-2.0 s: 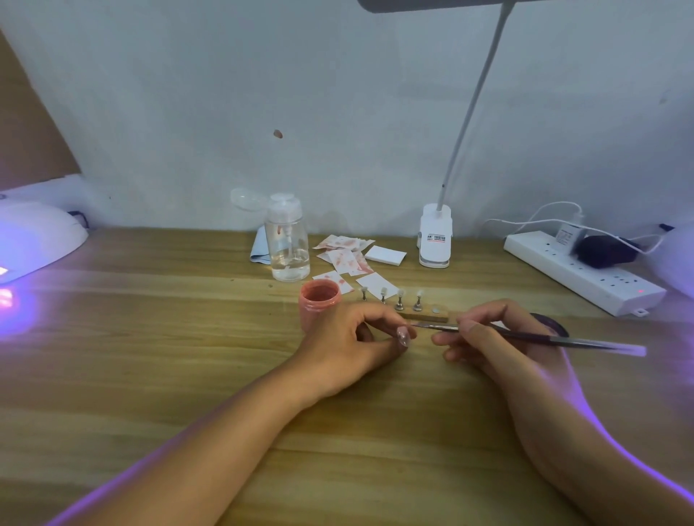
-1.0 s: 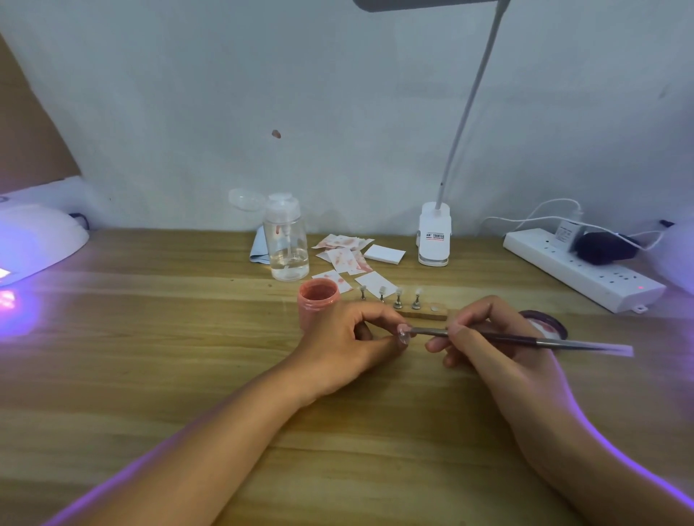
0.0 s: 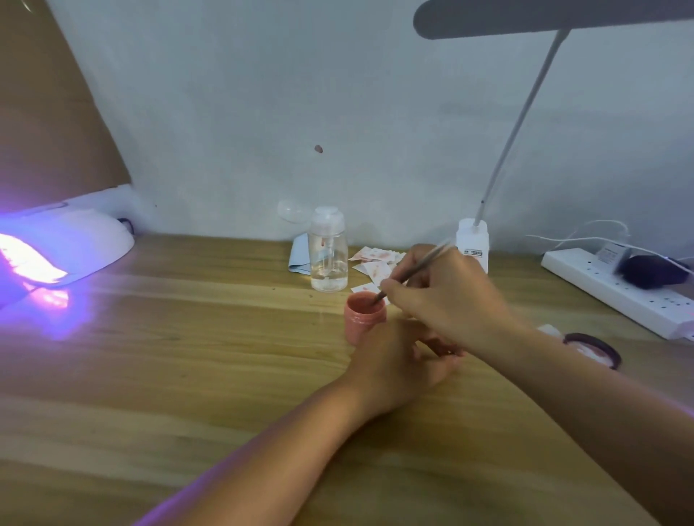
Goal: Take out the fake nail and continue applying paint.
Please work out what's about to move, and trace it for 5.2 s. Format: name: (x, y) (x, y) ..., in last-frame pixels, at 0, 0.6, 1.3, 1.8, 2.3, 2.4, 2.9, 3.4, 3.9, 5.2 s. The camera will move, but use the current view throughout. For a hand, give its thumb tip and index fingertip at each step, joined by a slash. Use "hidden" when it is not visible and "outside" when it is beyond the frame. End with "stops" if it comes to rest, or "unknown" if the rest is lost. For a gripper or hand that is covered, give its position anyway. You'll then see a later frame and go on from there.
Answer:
thin nail brush with dark handle: (410, 272) (587, 320) (598, 362) (619, 353) (623, 359) (616, 363) (606, 364) (606, 371) (603, 373) (608, 361)
fake nail on small metal holder: (457, 352) (463, 352) (460, 357) (468, 360) (466, 363) (467, 366) (470, 369) (470, 370) (470, 370) (463, 354)
left hand: (457, 359)/(454, 363) (459, 354)/(470, 357) (466, 371)/(464, 359) (467, 367)/(469, 364) (475, 368)/(470, 364) (473, 370)/(471, 368) (472, 373)/(473, 372) (477, 373)/(472, 372) (468, 375)/(469, 371) (456, 364)/(466, 363)
right hand: (384, 283)/(393, 292) (528, 309)/(547, 315) (529, 341)/(519, 343) (538, 321)/(525, 336) (547, 313)/(555, 341) (532, 325)/(558, 358) (528, 336)/(555, 363) (516, 340)/(537, 351) (515, 346)/(537, 359) (508, 319)/(509, 331)

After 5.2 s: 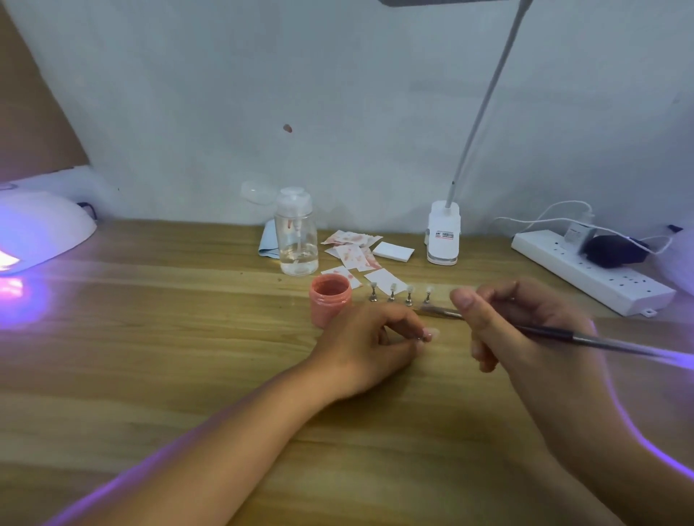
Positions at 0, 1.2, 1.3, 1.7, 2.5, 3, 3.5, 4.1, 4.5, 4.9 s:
thin nail brush with dark handle: (555, 334) (557, 327) (558, 343) (542, 342) (564, 342) (562, 343) (565, 342) (555, 343) (550, 343) (557, 342)
right hand: (462, 295)/(466, 308) (502, 313)/(509, 327) (505, 322)/(513, 336) (496, 322)/(505, 343) (510, 320)/(521, 343) (509, 321)/(519, 342) (510, 321)/(522, 342) (504, 320)/(514, 343) (502, 319)/(510, 343) (507, 318)/(518, 342)

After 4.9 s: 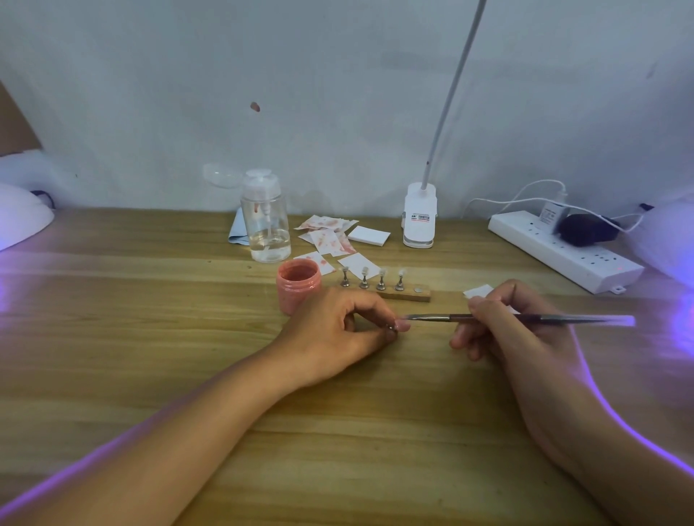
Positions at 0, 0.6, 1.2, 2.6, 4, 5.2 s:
thin nail brush with dark handle: (518, 319) (524, 320) (515, 323) (522, 321) (529, 322) (341, 221)
right hand: (471, 297)/(481, 321) (476, 303)/(487, 322) (464, 302)/(474, 328) (473, 298)/(484, 324) (479, 305)/(488, 325) (326, 226)/(326, 241)

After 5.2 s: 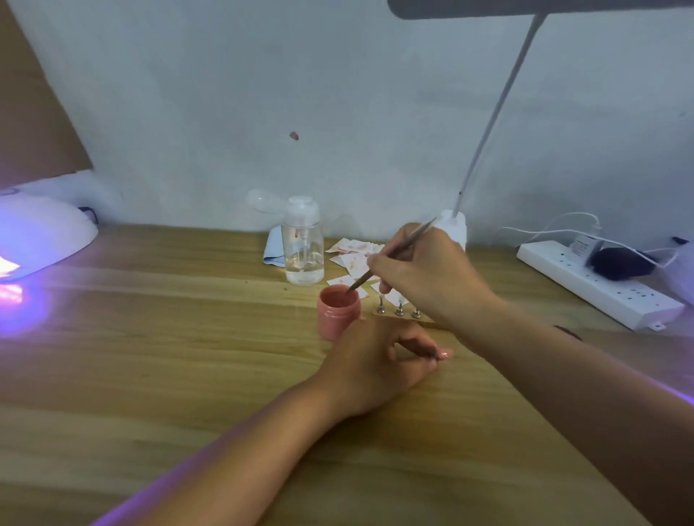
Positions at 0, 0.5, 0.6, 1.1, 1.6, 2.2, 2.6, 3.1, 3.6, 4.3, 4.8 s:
thin nail brush with dark handle: (390, 255) (465, 256) (537, 282) (574, 354) (575, 359) (581, 364) (581, 363) (579, 364) (583, 364) (600, 362) (385, 261)
left hand: (433, 364)/(445, 358) (442, 367)/(447, 367) (449, 363)/(450, 364) (453, 366)/(446, 371) (456, 366)/(447, 370) (439, 366)/(448, 362) (439, 364)/(448, 359) (438, 364)/(447, 359) (439, 364)/(447, 359) (445, 358)/(445, 357) (436, 361)/(436, 357)
right hand: (375, 259)/(377, 273) (439, 246)/(432, 258) (494, 269)/(472, 275) (516, 345)/(520, 358) (512, 352)/(517, 361) (514, 360)/(519, 359) (516, 356)/(517, 356) (512, 358)/(516, 358) (515, 357)/(518, 357) (522, 333)/(521, 324) (365, 268)/(367, 277)

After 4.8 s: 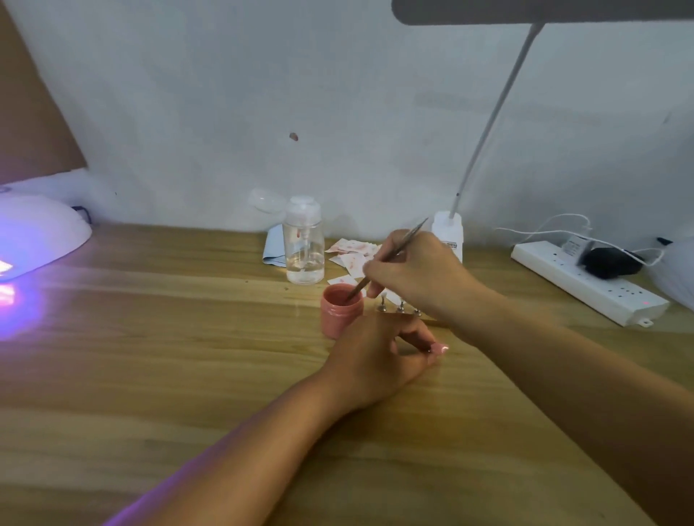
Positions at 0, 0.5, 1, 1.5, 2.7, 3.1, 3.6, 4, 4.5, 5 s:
thin nail brush with dark handle: (386, 258) (506, 276) (572, 352) (567, 354) (575, 357) (582, 354) (575, 356) stops
left hand: (435, 356)/(435, 352) (443, 354)/(445, 357) (449, 356)/(445, 360) (442, 355)/(444, 357) (439, 358)/(449, 351) (440, 360)/(450, 353) (442, 361)/(448, 357) stops
right hand: (367, 265)/(369, 275) (470, 272)/(456, 274) (518, 341)/(523, 359) (508, 348)/(506, 353) (514, 351)/(512, 352) (522, 346)/(522, 350) (512, 348)/(517, 359) (513, 353)/(516, 358) (512, 355)/(516, 360) (516, 352)/(521, 361)

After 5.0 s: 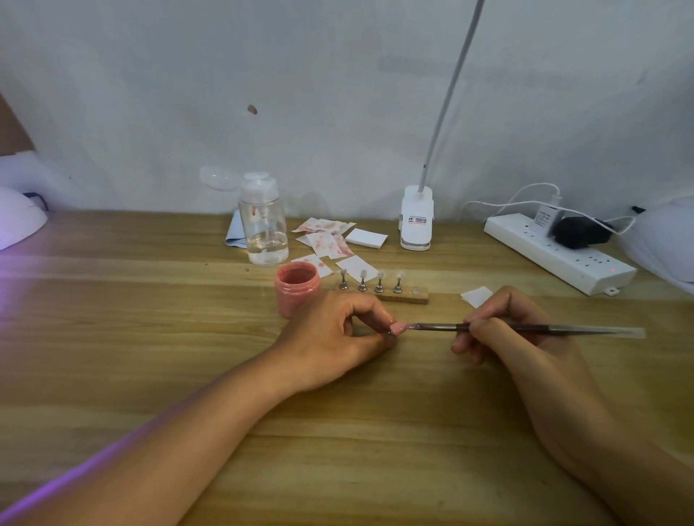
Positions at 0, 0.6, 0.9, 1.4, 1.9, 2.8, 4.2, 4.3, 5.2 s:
thin nail brush with dark handle: (526, 329) (528, 325) (524, 326) (524, 322) (532, 321) (540, 322) (504, 330) (509, 332) (513, 348)
fake nail on small metal holder: (398, 328) (398, 330) (399, 331) (401, 333) (401, 334) (403, 332) (414, 312) (422, 321) (436, 329)
left hand: (397, 339)/(400, 334) (406, 337)/(401, 336) (406, 336)/(401, 337) (407, 339)/(402, 338) (407, 341)/(401, 340) (401, 342)/(400, 335) (417, 325)/(428, 309) (427, 331)/(419, 312) (433, 328)/(410, 308)
right hand: (467, 324)/(469, 332) (470, 316)/(474, 328) (467, 317)/(473, 331) (471, 310)/(473, 322) (476, 307)/(473, 316) (479, 308)/(480, 320) (432, 346)/(457, 304) (427, 342)/(465, 300) (425, 328)/(462, 303)

